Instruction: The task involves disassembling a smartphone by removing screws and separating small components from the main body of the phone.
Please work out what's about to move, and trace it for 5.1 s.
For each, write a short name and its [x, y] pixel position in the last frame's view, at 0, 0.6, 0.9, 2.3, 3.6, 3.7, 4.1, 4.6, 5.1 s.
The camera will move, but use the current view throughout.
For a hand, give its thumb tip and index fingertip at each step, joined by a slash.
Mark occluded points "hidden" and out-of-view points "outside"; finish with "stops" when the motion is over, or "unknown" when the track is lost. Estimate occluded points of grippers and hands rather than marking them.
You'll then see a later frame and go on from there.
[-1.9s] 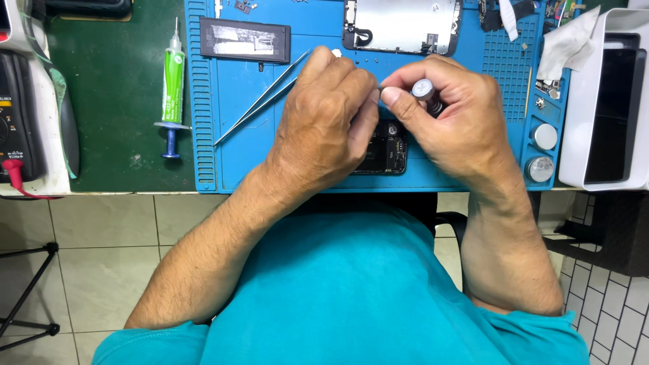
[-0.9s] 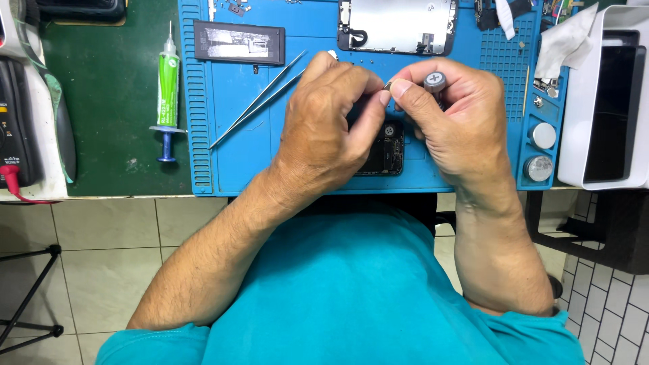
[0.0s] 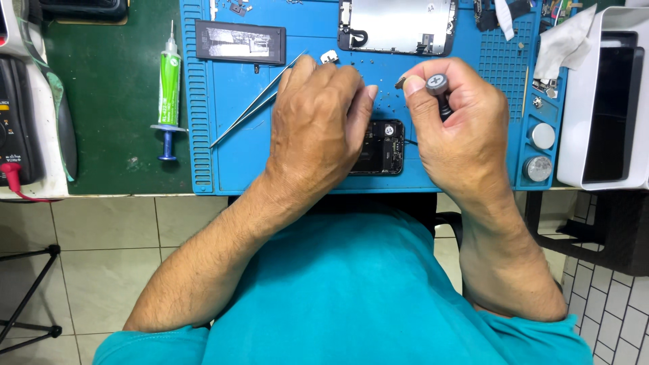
silver precision screwdriver: [440, 93] [413, 97] [409, 101] [430, 119] [414, 129] [412, 128] [436, 114] [429, 99] [458, 81]
small flat gray phone part: [401, 82] [376, 87] [369, 84] hidden [93, 90] stops
left hand: [372, 87]/[350, 103] [364, 89]/[364, 101] [358, 85]/[362, 96] [367, 112]/[367, 114] [311, 118]/[334, 100] [308, 105]/[337, 98] [320, 90]/[310, 89] [365, 85]/[336, 76] [370, 93]/[337, 73]
right hand: [411, 77]/[406, 82] [391, 88]/[390, 92] [380, 93]/[382, 92] [394, 99]/[395, 107] [434, 123]/[380, 103] [434, 125]/[378, 104] [406, 115]/[414, 96] [399, 84]/[406, 85] [434, 73]/[435, 37]

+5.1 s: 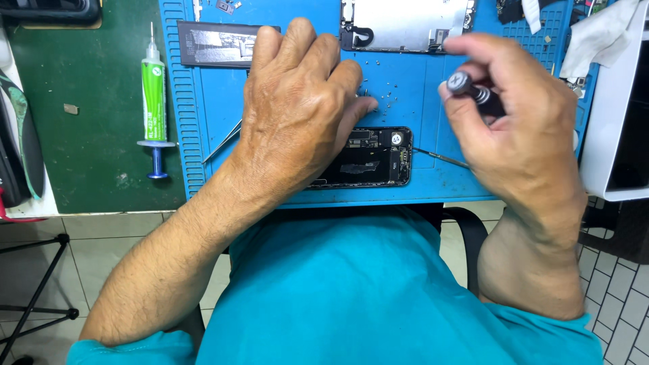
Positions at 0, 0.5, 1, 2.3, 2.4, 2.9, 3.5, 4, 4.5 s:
silver precision screwdriver: [475, 93] [514, 85] [493, 87] [484, 73] [475, 65] [467, 63] [473, 70] [480, 120] [480, 123]
left hand: [375, 102]/[337, 83] [333, 91]/[333, 82] [301, 107]/[327, 64] [305, 129]/[313, 92] [314, 126]/[309, 100] [322, 124]/[308, 100] [324, 128]/[308, 103] [390, 186]/[391, 142] [376, 173]/[397, 139]
right hand: [447, 83]/[449, 43] [571, 48]/[552, 22] [506, 73]/[499, 35] [523, 34]/[510, 5] [459, 59]/[506, 5] [433, 61]/outside [436, 74]/[506, 3] [455, 119]/[510, 63] [455, 122]/[507, 71]

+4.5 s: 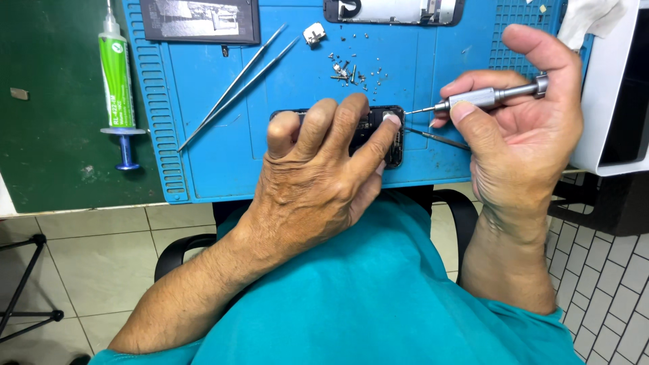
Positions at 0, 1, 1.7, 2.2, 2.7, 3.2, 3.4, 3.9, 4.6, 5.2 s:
silver precision screwdriver: [479, 98] [478, 123] [466, 131] [463, 129] [463, 129] [463, 130] [463, 131] [455, 134] [441, 128] [440, 126]
left hand: [369, 156]/[391, 117] [350, 154]/[370, 141] [355, 150]/[373, 137] [356, 150]/[374, 134] [355, 150]/[374, 134] [352, 152]/[372, 136] [353, 152]/[371, 136] stops
right hand: [452, 97]/[508, 39] [458, 118]/[524, 72] [447, 127]/[502, 83] [444, 122]/[497, 81] [444, 121]/[496, 82] [445, 120]/[501, 83] [443, 120]/[500, 83] [424, 123]/[477, 82] [412, 136]/[438, 68] [416, 136]/[432, 53]

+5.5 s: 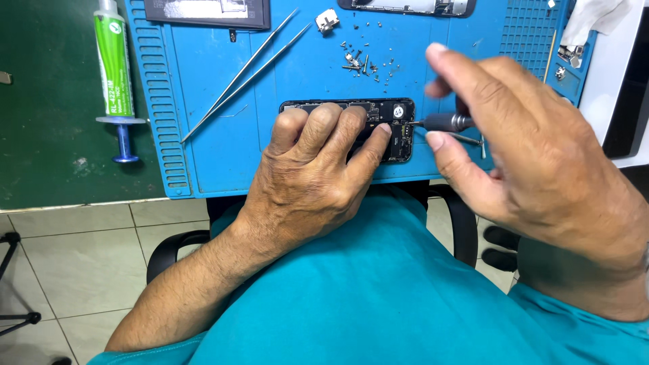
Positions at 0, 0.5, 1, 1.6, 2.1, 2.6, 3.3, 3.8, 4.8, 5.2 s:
silver precision screwdriver: [450, 123] [455, 119] [465, 117] [477, 114] [476, 123] [476, 122] [474, 122] [471, 122] [456, 129] [456, 125]
long metal tweezers: [244, 77] [244, 77] [244, 77] [256, 67] [330, 138] [335, 132] [334, 130] [335, 130] [337, 133] [337, 143]
left hand: [367, 142]/[381, 126] [366, 144]/[381, 126] [368, 141]/[382, 126] [265, 75]/[241, 81] [342, 126]/[363, 118] [353, 125]/[371, 116] [354, 124]/[372, 116] [351, 126]/[371, 115] [358, 129]/[374, 117] [369, 134]/[375, 121]
right hand: [433, 130]/[439, 51] [419, 131]/[446, 50] [442, 122]/[460, 61] [453, 108]/[488, 49] [450, 118]/[491, 60] [452, 117]/[489, 62] [450, 116]/[488, 61] [448, 120]/[475, 63] [449, 133]/[442, 95] [431, 135]/[440, 93]

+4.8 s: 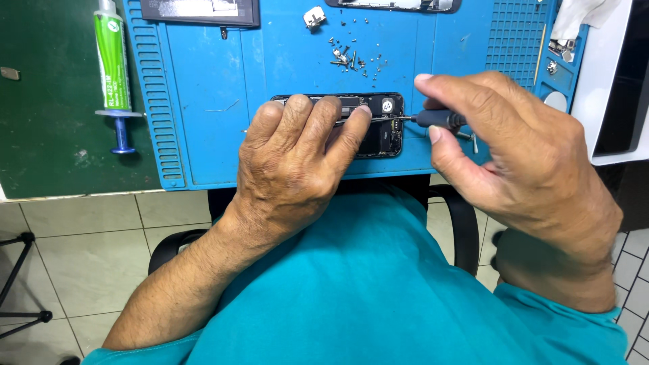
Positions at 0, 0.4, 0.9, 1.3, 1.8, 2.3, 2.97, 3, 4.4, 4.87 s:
silver precision screwdriver: [441, 119] [441, 115] [442, 112] [446, 112] [456, 112] [460, 117] [460, 117] [463, 117] [462, 95] [459, 94]
long metal tweezers: [324, 124] [325, 133] [327, 137] [330, 137] [331, 138] [331, 132] [331, 132] [331, 132] [337, 116] [334, 114]
left hand: [343, 118]/[360, 107] [354, 124]/[361, 111] [355, 132]/[364, 115] [351, 130]/[365, 115] [340, 139]/[366, 116] [335, 129]/[367, 114] [334, 129]/[366, 115] [333, 129]/[365, 114] [341, 108]/[372, 92] [338, 109]/[370, 91]
right hand: [435, 123]/[425, 85] [418, 126]/[425, 83] [415, 125]/[432, 92] [439, 121]/[432, 83] [441, 115]/[441, 103] [440, 123]/[442, 103] [428, 129]/[442, 91] [429, 126]/[444, 92] [458, 92]/[456, 76] [451, 95]/[450, 74]

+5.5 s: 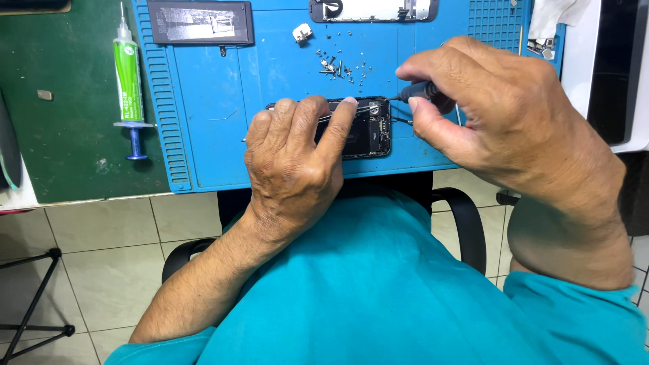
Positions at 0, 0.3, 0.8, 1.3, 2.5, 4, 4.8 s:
silver precision screwdriver: [422, 92] [425, 89] [413, 90] [413, 87] [430, 83] stops
left hand: [324, 119]/[348, 98] [324, 120]/[348, 97] [328, 118]/[347, 98] [326, 117]/[345, 97] [326, 116]/[349, 93] [345, 116]/[351, 97] [343, 118]/[353, 99]
right hand: [414, 94]/[408, 72] [403, 95]/[407, 62] [410, 99]/[384, 47] [407, 93]/[381, 33] [413, 89]/[407, 44] [414, 80]/[414, 48] [414, 85]/[416, 82]

